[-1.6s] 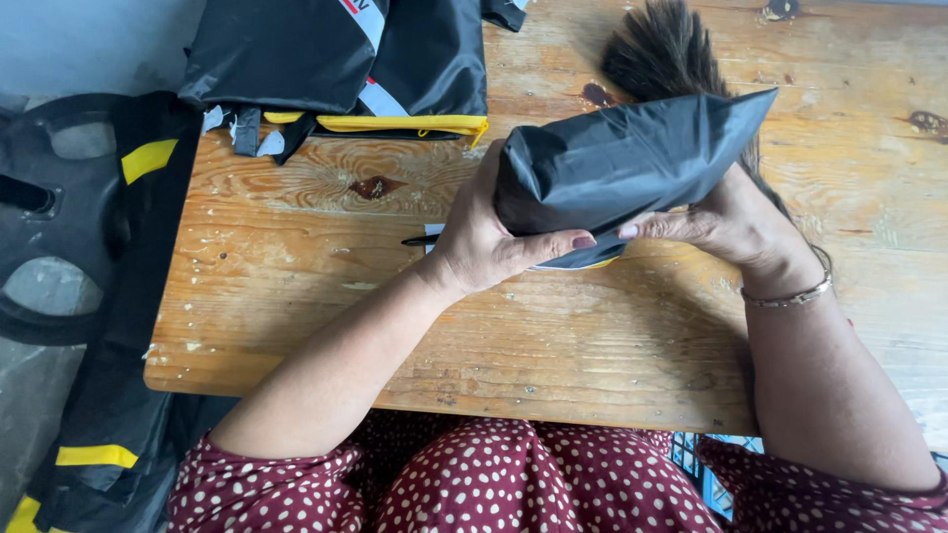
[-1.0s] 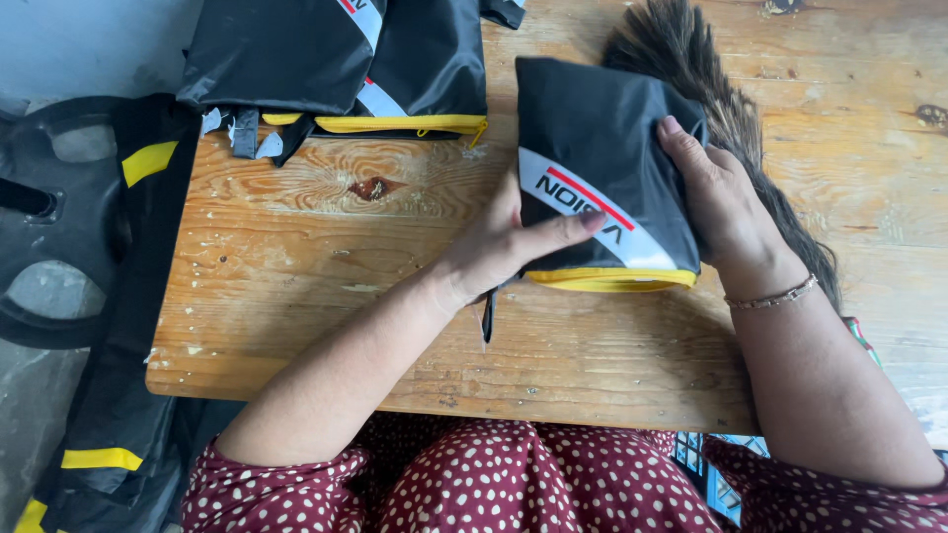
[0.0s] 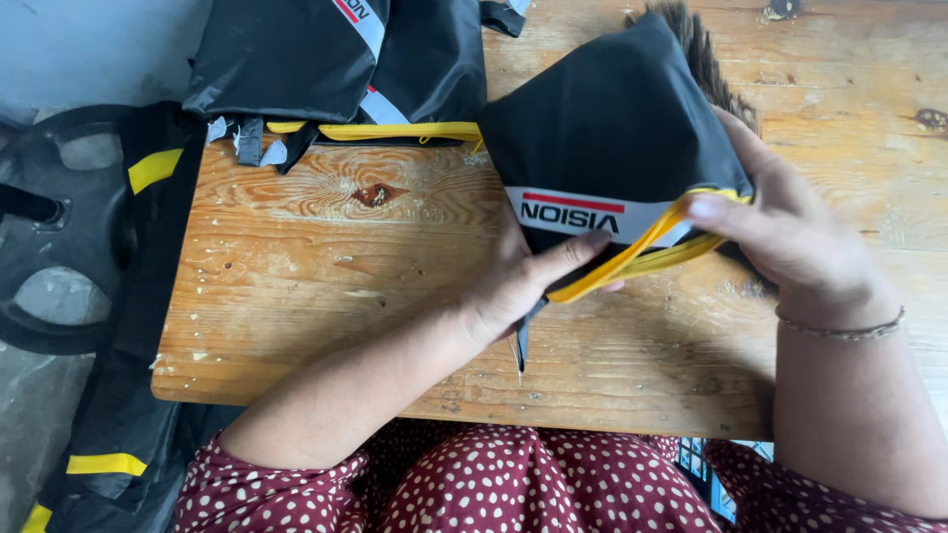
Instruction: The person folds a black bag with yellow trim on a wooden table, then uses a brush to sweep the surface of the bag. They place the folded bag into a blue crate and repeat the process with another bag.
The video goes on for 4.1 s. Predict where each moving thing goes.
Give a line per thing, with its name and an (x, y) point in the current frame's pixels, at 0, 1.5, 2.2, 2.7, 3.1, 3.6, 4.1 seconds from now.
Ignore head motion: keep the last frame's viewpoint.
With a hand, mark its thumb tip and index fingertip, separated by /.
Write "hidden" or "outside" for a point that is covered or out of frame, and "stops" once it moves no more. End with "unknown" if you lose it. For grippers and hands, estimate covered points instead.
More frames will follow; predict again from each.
black VISION pouch with yellow zipper: (619, 160) (629, 242) (586, 260) (620, 241) (617, 243) (600, 246) (497, 267)
left hand: (607, 247)/(592, 194) (606, 330)/(592, 165) (611, 315)/(619, 222) (601, 333)/(593, 171) (603, 333)/(600, 175) (602, 319)/(592, 220) (617, 195)/(571, 177)
right hand: (692, 214)/(664, 118) (625, 334)/(639, 186) (585, 311)/(576, 280) (600, 311)/(660, 276) (611, 325)/(639, 294) (598, 317)/(618, 304) (589, 227)/(595, 235)

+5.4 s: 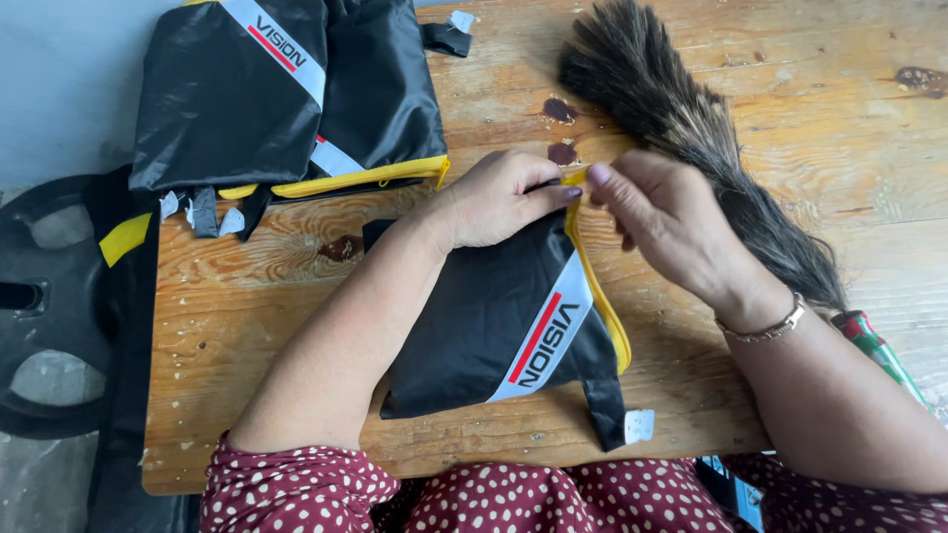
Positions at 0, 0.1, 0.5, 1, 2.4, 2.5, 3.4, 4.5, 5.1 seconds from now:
black VISION pouch with yellow zipper: (501, 308) (498, 311) (498, 317) (497, 318) (505, 311) (505, 311) (515, 303) (481, 255) (505, 267)
left hand: (577, 200)/(551, 220) (592, 211)/(568, 232) (592, 217)/(539, 231) (586, 220)/(574, 240) (581, 218)/(576, 216) (578, 216)/(583, 216) (569, 173)/(547, 181) (494, 109)/(476, 125) (552, 192)/(481, 138)
right hand: (593, 178)/(593, 212) (601, 185)/(604, 169) (605, 227)/(586, 204) (607, 188)/(600, 194) (610, 195)/(609, 192) (608, 192)/(607, 192) (614, 233)/(599, 237) (634, 281)/(631, 294) (651, 235)/(636, 206)

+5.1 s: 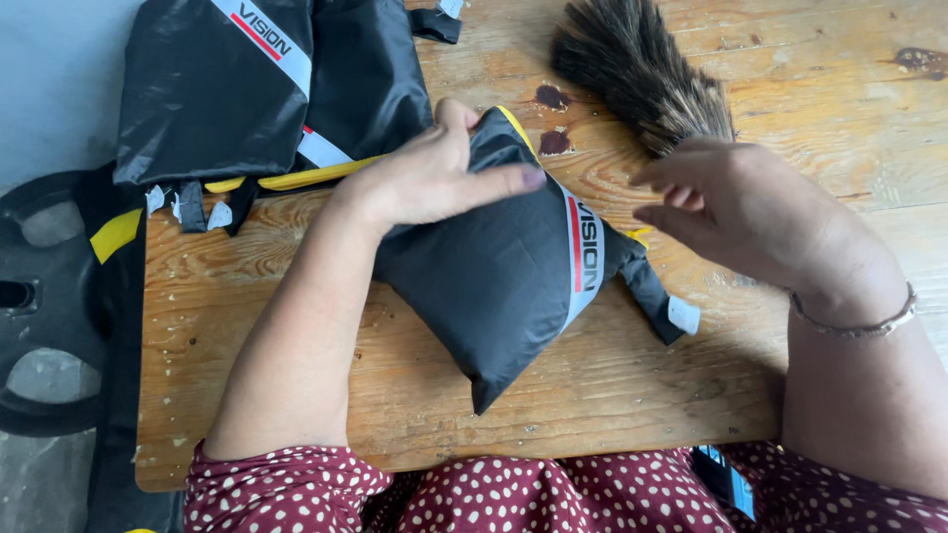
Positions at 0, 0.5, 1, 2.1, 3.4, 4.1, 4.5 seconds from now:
black VISION pouch with yellow zipper: (496, 259) (551, 253) (551, 253) (555, 246) (586, 137) (609, 164) (590, 174)
left hand: (541, 181)/(471, 127) (571, 176)/(485, 105) (589, 188)/(576, 124) (581, 188)/(516, 174) (522, 106)/(527, 76) (541, 106)/(534, 140) (509, 80)/(519, 81)
right hand: (644, 224)/(629, 195) (563, 229)/(603, 137) (540, 261)/(581, 143) (569, 194)/(602, 113) (735, 83)/(722, 88) (729, 102)/(741, 109) (687, 124)/(710, 70)

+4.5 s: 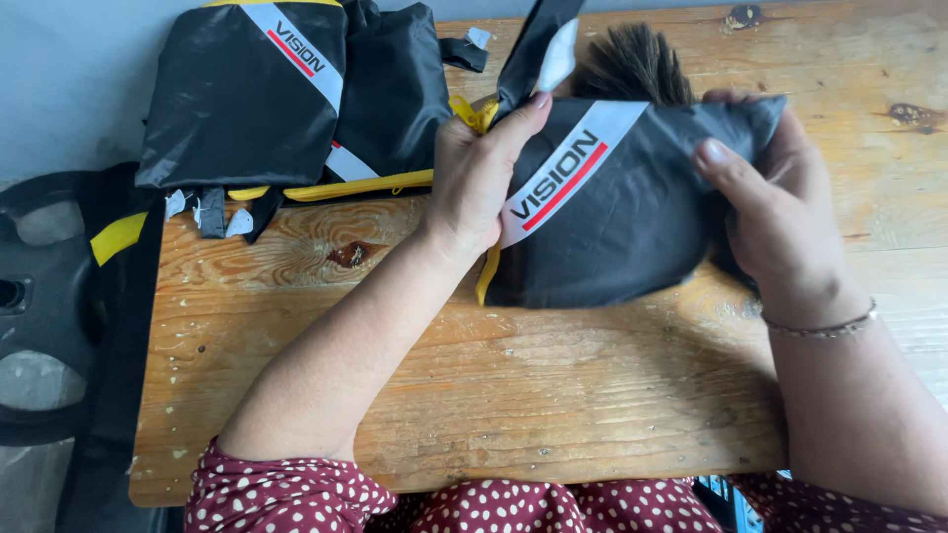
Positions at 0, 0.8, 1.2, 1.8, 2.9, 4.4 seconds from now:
black VISION pouch with yellow zipper: (615, 200) (605, 253) (595, 249) stops
left hand: (546, 108)/(554, 109) (613, 218)/(598, 161) (593, 209)/(576, 164) (594, 216)/(570, 159) (607, 239)/(588, 166) (604, 240)/(586, 166)
right hand: (709, 158)/(730, 110) (621, 208)/(665, 139) (609, 213)/(648, 148) (547, 295)/(589, 173) (596, 239)/(620, 167) (591, 237)/(616, 167)

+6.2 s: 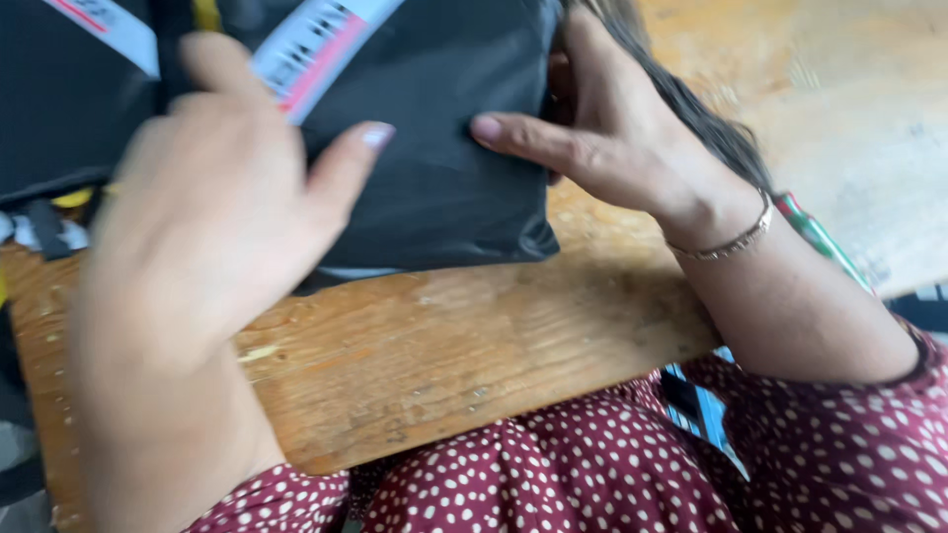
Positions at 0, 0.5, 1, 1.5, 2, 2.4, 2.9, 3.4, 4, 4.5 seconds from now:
black VISION pouch with yellow zipper: (415, 133) (616, 214) (759, 199) (644, 198) (596, 218) (605, 215) (607, 213) (594, 226) (690, 325) hidden
left hand: (376, 133)/(208, 70) (504, 253)/(357, 174) (745, 215)/(733, 94) (637, 202)/(635, 115) (580, 230)/(579, 166) (589, 226)/(590, 177) (575, 259)/(588, 196) (605, 245)/(607, 209) (696, 377)/(682, 384) outside
right hand: (481, 131)/(498, 66) (801, 180)/(853, 90) unknown

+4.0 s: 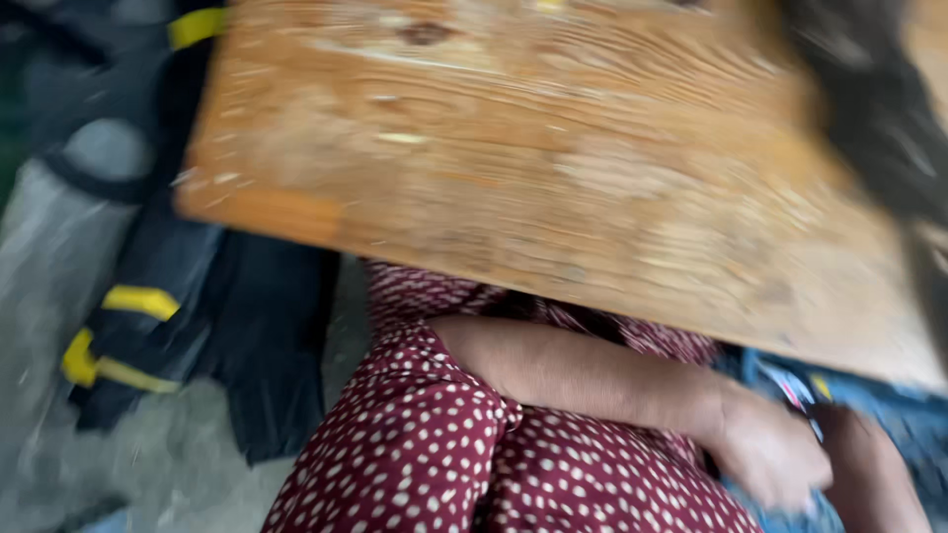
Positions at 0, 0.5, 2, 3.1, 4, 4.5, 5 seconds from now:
long black garment with yellow band: (170, 170) (170, 170) (163, 256) (195, 289) (175, 315) (31, 413) (228, 244)
left hand: (775, 447)/(756, 447) outside/(507, 514) (133, 333)/(155, 331) (159, 333)/(114, 318) (219, 474)/(199, 426) (220, 523)/(190, 471) outside
right hand: (734, 297)/(735, 282) (702, 399)/(681, 379) (242, 423)/(262, 415) (234, 365)/(262, 336) (165, 341)/(184, 334) outside (149, 416)/(121, 358)

